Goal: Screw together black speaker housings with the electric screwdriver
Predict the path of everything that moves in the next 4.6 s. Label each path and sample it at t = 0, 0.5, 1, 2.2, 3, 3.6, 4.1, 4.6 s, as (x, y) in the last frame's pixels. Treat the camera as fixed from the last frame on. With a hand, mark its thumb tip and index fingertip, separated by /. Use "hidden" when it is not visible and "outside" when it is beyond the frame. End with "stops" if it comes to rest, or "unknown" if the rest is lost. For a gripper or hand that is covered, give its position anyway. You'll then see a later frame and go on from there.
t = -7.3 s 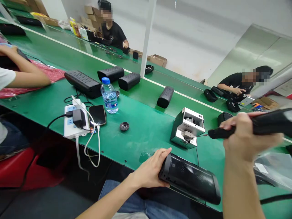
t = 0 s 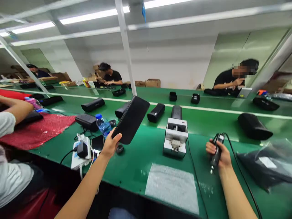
black electric screwdriver: hidden hidden (195, 121) hidden (160, 132) (188, 116) (179, 123) (170, 132)
black speaker housing: (131, 120) (180, 179) (176, 189) (172, 185) (171, 186) (176, 187) (174, 186) (172, 186)
left hand: (124, 132)/(124, 126) (158, 201)/(165, 174) (159, 214)/(157, 160) (159, 212)/(158, 161) (158, 213)/(160, 164) (158, 207)/(159, 161) stops

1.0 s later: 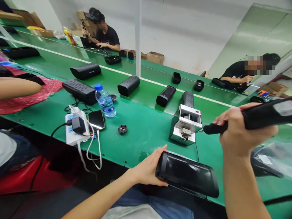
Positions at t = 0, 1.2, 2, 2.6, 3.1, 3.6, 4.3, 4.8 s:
black electric screwdriver: (251, 118) hidden (195, 124) (239, 109) (227, 118) (215, 127) (207, 132) hidden
black speaker housing: (187, 175) (185, 173) (182, 171) (187, 173) (187, 173) (185, 173) (185, 173) (187, 174)

